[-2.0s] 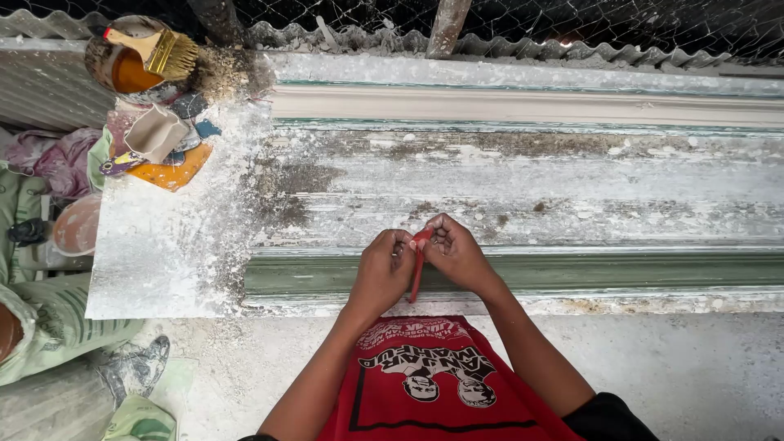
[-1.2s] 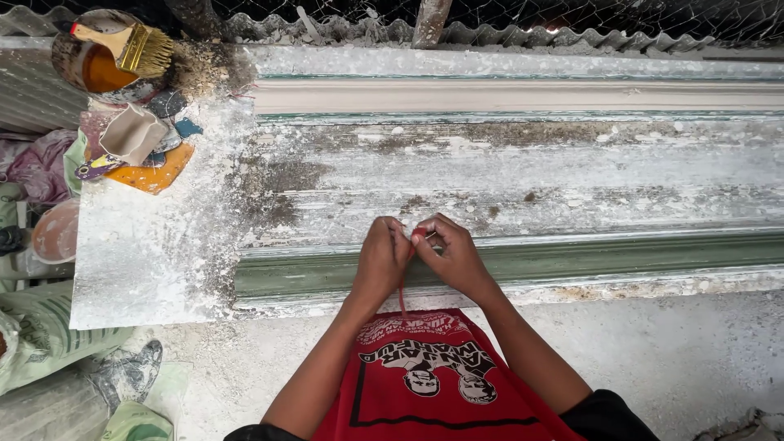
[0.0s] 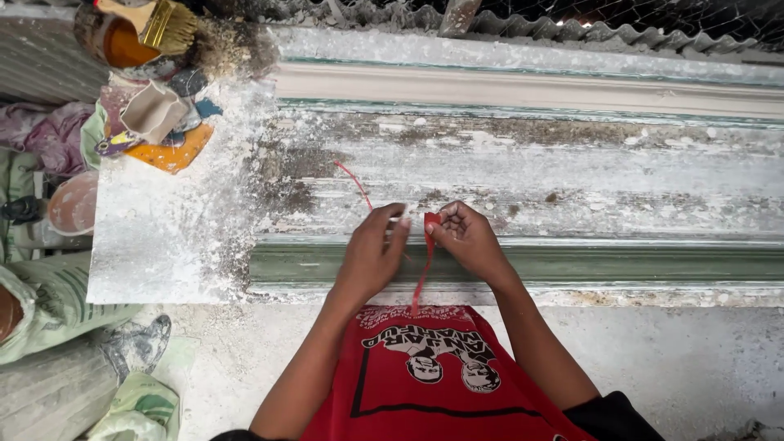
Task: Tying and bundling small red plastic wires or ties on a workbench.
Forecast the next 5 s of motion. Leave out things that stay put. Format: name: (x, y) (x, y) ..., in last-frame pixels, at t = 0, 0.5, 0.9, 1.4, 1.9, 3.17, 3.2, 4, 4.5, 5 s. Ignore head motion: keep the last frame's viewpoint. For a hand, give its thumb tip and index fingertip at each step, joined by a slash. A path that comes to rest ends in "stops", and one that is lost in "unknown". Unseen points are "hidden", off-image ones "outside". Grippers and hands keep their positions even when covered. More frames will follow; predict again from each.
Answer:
red plastic tie strip: (429, 255) (427, 253) (420, 251) (586, 237) (440, 227) (428, 209) (429, 208) (458, 223) (496, 243) (550, 234)
left hand: (405, 223)/(404, 210) (424, 225)/(425, 223) (408, 214)/(410, 213) (322, 166)/(324, 174) (423, 205)/(427, 190) (423, 216)/(421, 214) (423, 216)/(422, 214) (459, 232)/(458, 230) (458, 218)/(458, 214) (343, 147)/(341, 149)
right hand: (432, 227)/(439, 222) (433, 224)/(434, 219) (432, 232)/(433, 226) (701, 196)/(694, 191) (447, 205)/(448, 199) (428, 213)/(428, 212) (428, 213)/(429, 213) (455, 225)/(454, 226) (538, 224)/(532, 227) (644, 169)/(645, 167)

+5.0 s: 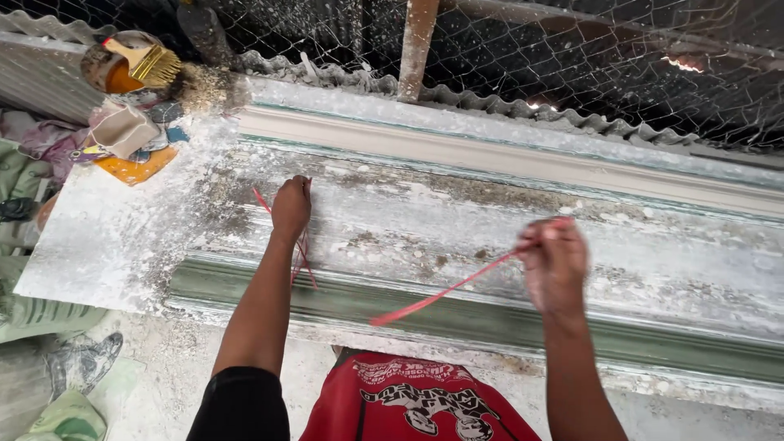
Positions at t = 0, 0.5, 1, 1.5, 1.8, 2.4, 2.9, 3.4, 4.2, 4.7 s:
red plastic tie strip: (463, 283) (416, 281) (396, 272) (414, 260) (418, 263) (429, 275) (461, 256) (440, 262) (426, 285) (421, 285)
left hand: (305, 184)/(306, 186) (424, 292)/(432, 269) (374, 247)/(384, 257) (412, 265)/(417, 282) (411, 268)/(413, 287) (403, 264)/(408, 266) (431, 274)/(434, 275) (431, 288)/(434, 285) (421, 291)/(426, 293) (413, 271)/(420, 277)
right hand: (551, 229)/(552, 228) (434, 243)/(436, 246) (415, 251)/(410, 254) (422, 246)/(416, 251) (418, 247)/(415, 250) (459, 265)/(450, 247) (435, 256)/(422, 270) (431, 269)/(421, 280) (426, 289)/(426, 295) (427, 280)/(424, 277)

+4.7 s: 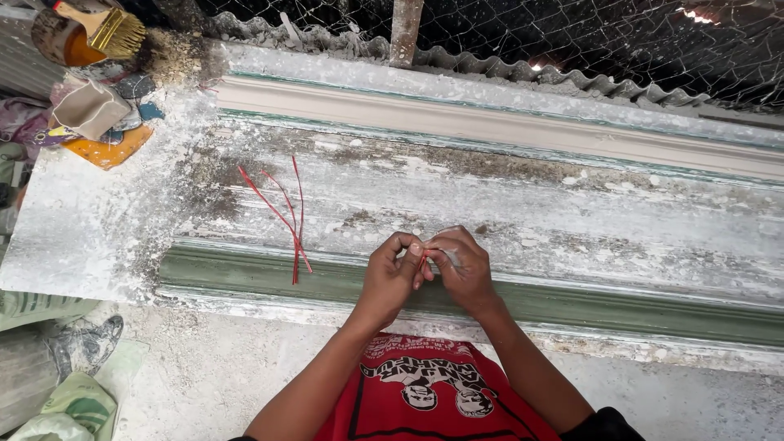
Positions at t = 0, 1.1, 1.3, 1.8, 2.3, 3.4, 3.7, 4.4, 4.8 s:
red plastic tie strip: (424, 256) (430, 245) (426, 236) (435, 235) (439, 235) (430, 239) (420, 234) (413, 240) (454, 258)
left hand: (415, 243)/(422, 248) (424, 243)/(429, 248) (418, 237)/(423, 238) (431, 235)/(432, 246) (429, 244)/(437, 241) (416, 257)/(413, 264) (398, 231)/(410, 230) (394, 226)/(412, 228) (453, 273)/(454, 278)
right hand: (430, 251)/(427, 248) (434, 239)/(432, 237) (426, 247)/(426, 232) (438, 231)/(437, 237) (443, 229)/(440, 235) (444, 241)/(448, 244) (452, 226)/(446, 226) (437, 255)/(449, 254) (468, 229)/(474, 234)

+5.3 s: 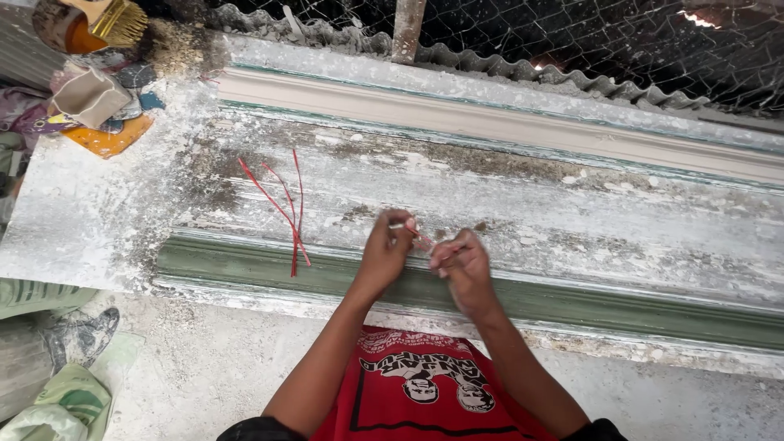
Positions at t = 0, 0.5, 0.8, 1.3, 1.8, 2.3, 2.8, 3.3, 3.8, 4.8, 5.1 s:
red plastic tie strip: (423, 241) (446, 245) (432, 241) (412, 246) (394, 219) (377, 195) stops
thin red plastic tie: (301, 209) (301, 209) (301, 209) (301, 209) (301, 209) (301, 209) (293, 177) (395, 221) (367, 205) (339, 213) (336, 227)
left hand: (411, 226)/(408, 219) (444, 269)/(442, 275) (421, 234)/(413, 240) (394, 248)/(394, 248) (376, 225)/(380, 230) (318, 228)/(312, 218) (312, 216)/(311, 217) (382, 266)/(397, 253) (394, 234)/(400, 243) (368, 231)/(386, 213) (361, 240)/(366, 241)
right hand: (441, 250)/(455, 248) (466, 225)/(471, 229) (452, 235)/(461, 239) (430, 237)/(436, 237) (454, 242)/(451, 240) (453, 247)/(449, 242) (437, 252)/(434, 248) (443, 223)/(429, 222) (423, 222)/(415, 224) (388, 231)/(383, 240) (385, 246)/(375, 246)

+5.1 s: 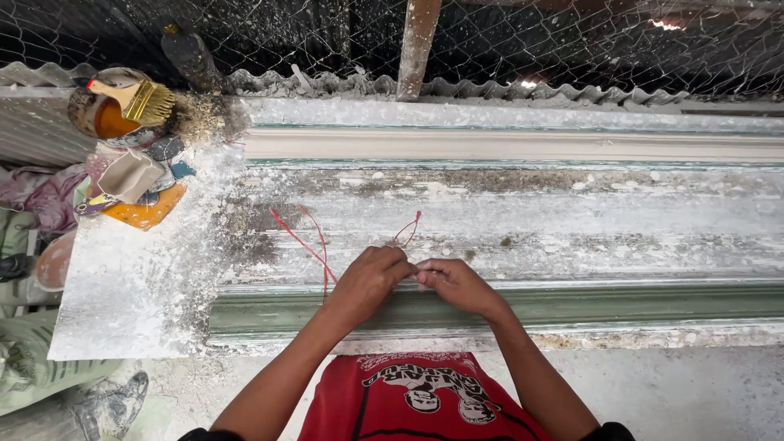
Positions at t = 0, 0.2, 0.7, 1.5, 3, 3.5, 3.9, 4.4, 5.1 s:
thin red plastic tie: (416, 268) (425, 252) (445, 242) hidden (427, 258) (419, 251) (417, 260) (418, 257) (413, 264)
left hand: (404, 273)/(407, 274) (391, 250)/(396, 253) (426, 269)/(427, 275) (435, 314)/(442, 309) (423, 253)/(423, 257) (419, 259)/(422, 256) (417, 264)/(422, 267) (414, 256)/(421, 261) (422, 266)/(424, 266)
right hand: (422, 275)/(412, 277) (460, 252)/(453, 233) (429, 252)/(415, 250) (439, 317)/(430, 323) (429, 261)/(438, 263) (427, 255)/(433, 258) (425, 257)/(428, 254) (422, 260)/(422, 260) (429, 256)/(428, 258)

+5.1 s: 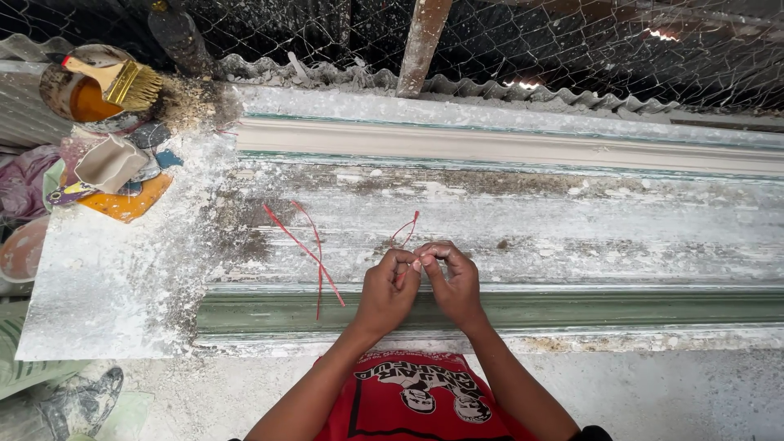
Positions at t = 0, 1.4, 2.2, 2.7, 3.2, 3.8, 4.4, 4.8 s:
thin red plastic tie: (410, 267) (415, 266) (405, 261) (443, 277) (398, 253) (418, 260) (411, 244) (411, 229)
left hand: (416, 266)/(418, 267) (403, 274)/(415, 278) (387, 238)/(395, 233) (434, 302)/(445, 303) (391, 248)/(387, 242) (412, 276)/(407, 281) (356, 269)/(354, 265) (310, 241)/(300, 252)
right hand: (424, 256)/(422, 259) (420, 258)/(417, 245) (414, 280)/(429, 277) (450, 249)/(451, 254) (414, 273)/(425, 274) (435, 251)/(442, 254) (425, 234)/(423, 237) (448, 218)/(458, 208)

